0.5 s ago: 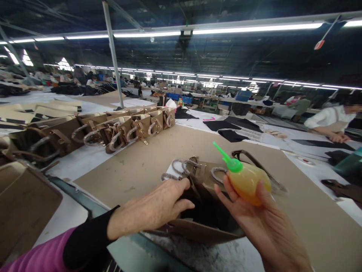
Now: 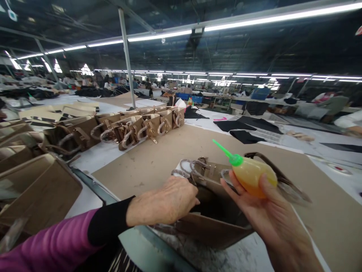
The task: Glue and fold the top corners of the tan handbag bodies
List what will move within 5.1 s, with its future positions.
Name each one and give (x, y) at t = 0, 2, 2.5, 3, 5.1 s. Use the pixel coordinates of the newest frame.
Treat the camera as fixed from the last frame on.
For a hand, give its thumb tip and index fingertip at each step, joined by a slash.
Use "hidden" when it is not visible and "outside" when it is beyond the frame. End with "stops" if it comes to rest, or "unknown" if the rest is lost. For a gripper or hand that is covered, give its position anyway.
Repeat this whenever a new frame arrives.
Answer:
tan handbag body with plastic-wrapped handles: (209, 215) hidden (179, 208) hidden (181, 215)
glue squeeze bottle with green nozzle: (253, 176) (260, 182) hidden hidden (268, 216)
right hand: (259, 169)/(251, 165) (269, 173)/(261, 169) unknown

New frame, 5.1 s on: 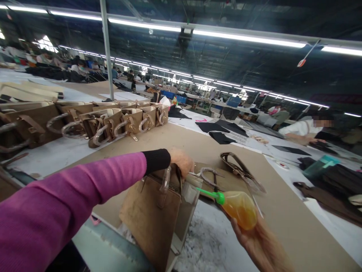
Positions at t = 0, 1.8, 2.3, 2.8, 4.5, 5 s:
glue squeeze bottle with green nozzle: (239, 209) (250, 209) (246, 218) (249, 211) (219, 256) (217, 253)
right hand: (251, 207)/(245, 199) (248, 221)/(247, 197) (243, 226)/(241, 203) (252, 221)/(247, 197) (223, 269)/(211, 238) (221, 259)/(218, 232)

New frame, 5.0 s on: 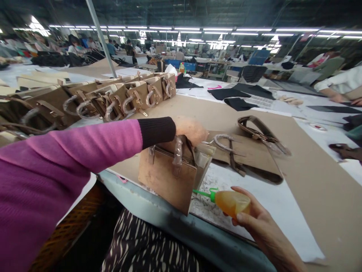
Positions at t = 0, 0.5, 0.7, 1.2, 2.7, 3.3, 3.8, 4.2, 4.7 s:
tan handbag body with plastic-wrapped handles: (174, 172) (174, 159) (174, 153) (168, 160) (159, 186) (157, 188) stops
glue squeeze bottle with green nozzle: (232, 204) (233, 198) (228, 188) (217, 176) (217, 190) (218, 204) (217, 220) (221, 216) (217, 228)
right hand: (236, 208)/(234, 189) (239, 200)/(234, 189) (233, 190)/(231, 177) (220, 179)/(218, 169) (221, 192)/(216, 181) (221, 211)/(214, 195) (220, 228)/(213, 207) (223, 222)/(218, 203) (219, 234)/(213, 213)

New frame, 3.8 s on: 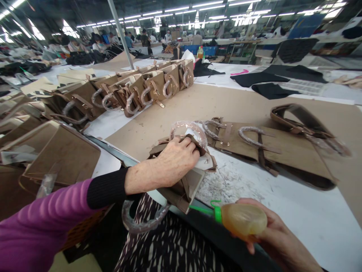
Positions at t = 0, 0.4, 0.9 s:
glue squeeze bottle with green nozzle: (243, 221) (248, 217) (243, 229)

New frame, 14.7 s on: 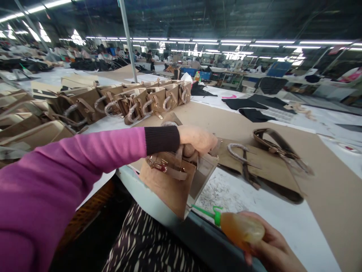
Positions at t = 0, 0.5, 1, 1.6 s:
tan handbag body with plastic-wrapped handles: hidden (180, 161) (173, 166) (167, 175)
glue squeeze bottle with green nozzle: (242, 229) (253, 214) (242, 209) (226, 191)
right hand: (247, 235)/(238, 217) (262, 226)/(253, 203) (249, 214)/(239, 198) (228, 196)/(223, 183)

